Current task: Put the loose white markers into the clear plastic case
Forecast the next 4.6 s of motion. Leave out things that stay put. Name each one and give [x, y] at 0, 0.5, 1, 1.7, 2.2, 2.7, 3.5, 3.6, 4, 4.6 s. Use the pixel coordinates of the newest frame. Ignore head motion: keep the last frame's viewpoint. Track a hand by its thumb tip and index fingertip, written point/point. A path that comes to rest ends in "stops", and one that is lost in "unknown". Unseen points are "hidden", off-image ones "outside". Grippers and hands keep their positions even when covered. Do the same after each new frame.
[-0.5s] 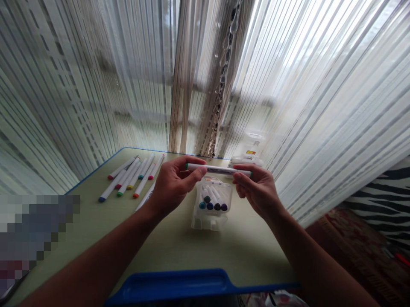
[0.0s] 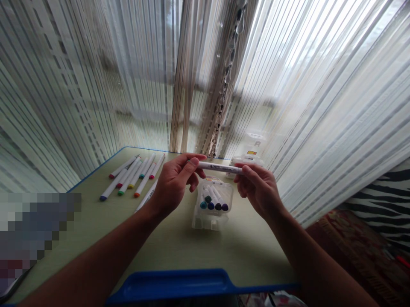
left hand: [200, 159]/[206, 160] [194, 157]/[204, 159] [207, 167]/[207, 166] [211, 171]/[209, 167] [205, 162]/[208, 165] [196, 157]/[205, 163] [213, 175]/[208, 169] [214, 176]/[208, 170] [205, 161]/[207, 164] [205, 163]/[209, 164]
right hand: [243, 167]/[236, 166] [251, 164]/[237, 162] [244, 168]/[237, 166] [238, 174]/[239, 170] [244, 169]/[238, 167] [251, 166]/[238, 164] [241, 173]/[239, 170] [238, 174]/[238, 171] [248, 167]/[238, 165] [252, 166]/[239, 165]

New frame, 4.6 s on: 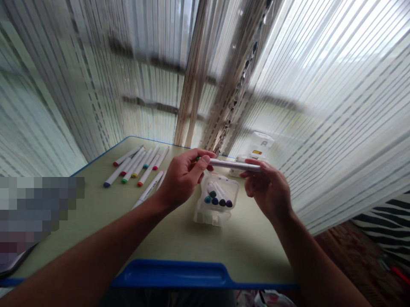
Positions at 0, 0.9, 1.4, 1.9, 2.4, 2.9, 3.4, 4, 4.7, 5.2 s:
left hand: [213, 157]/[216, 159] [220, 163]/[217, 159] [210, 152]/[215, 156] [212, 156]/[215, 158] [221, 170]/[216, 163] [220, 167]/[215, 161] [211, 154]/[215, 153] [215, 159]/[215, 160] [222, 170]/[216, 164] [213, 155]/[215, 154]
right hand: [261, 164]/[247, 162] [253, 166]/[248, 166] [260, 163]/[248, 161] [264, 160]/[248, 162] [249, 170]/[249, 166] [254, 167]/[248, 165] [262, 165]/[249, 162] [261, 165]/[249, 165] [251, 168]/[250, 166] [259, 165]/[248, 162]

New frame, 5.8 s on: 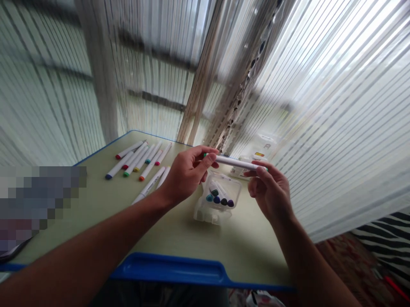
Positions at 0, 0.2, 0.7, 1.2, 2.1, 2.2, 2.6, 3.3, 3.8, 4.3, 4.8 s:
left hand: [218, 155]/[219, 154] [223, 167]/[220, 160] [226, 169]/[219, 164] [218, 156]/[219, 157] [222, 165]/[218, 162] [224, 170]/[218, 165] [225, 165]/[218, 162] [215, 152]/[217, 155] [225, 167]/[219, 158] [224, 166]/[219, 161] [214, 151]/[217, 157]
right hand: [258, 168]/[253, 164] [255, 170]/[253, 167] [253, 171]/[252, 169] [259, 168]/[252, 165] [257, 168]/[252, 165] [253, 170]/[252, 167] [254, 169]/[250, 166] [260, 164]/[250, 164] [250, 171]/[250, 167] [251, 171]/[251, 170] [258, 168]/[249, 166]

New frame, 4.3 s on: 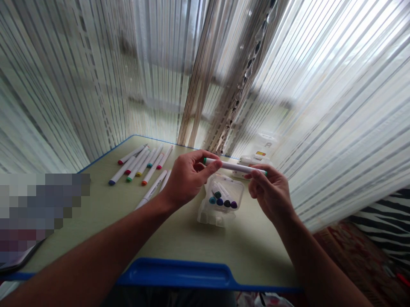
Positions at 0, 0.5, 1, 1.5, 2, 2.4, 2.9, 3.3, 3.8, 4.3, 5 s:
left hand: [226, 168]/[220, 163] [215, 153]/[218, 159] [219, 159]/[217, 162] [227, 172]/[218, 167] [218, 157]/[217, 160] [212, 152]/[217, 158] [224, 168]/[218, 161] [223, 168]/[219, 162] [218, 158]/[218, 159] stops
right hand: [252, 172]/[253, 170] [260, 168]/[250, 166] [260, 169]/[251, 167] [252, 172]/[253, 170] [259, 167]/[251, 166] [263, 166]/[251, 165] [250, 172]/[252, 166] [253, 171]/[252, 167] [258, 167]/[250, 165] stops

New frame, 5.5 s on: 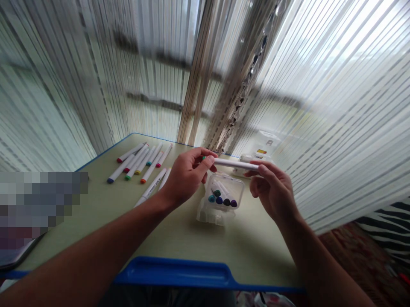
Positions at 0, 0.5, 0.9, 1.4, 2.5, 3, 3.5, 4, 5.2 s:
left hand: [217, 158]/[218, 160] [217, 158]/[218, 160] [216, 159]/[217, 161] [216, 159]/[217, 161] [217, 161]/[220, 162] [218, 161]/[221, 164] [219, 162]/[222, 165] [220, 162]/[222, 165] [222, 165]/[222, 166]
right hand: [259, 166]/[252, 165] [258, 166]/[252, 165] [259, 166]/[252, 166] [258, 166]/[251, 166] [256, 170]/[249, 168] [252, 173]/[246, 170] [251, 174]/[244, 171] [250, 175]/[244, 172] [249, 174]/[242, 175]

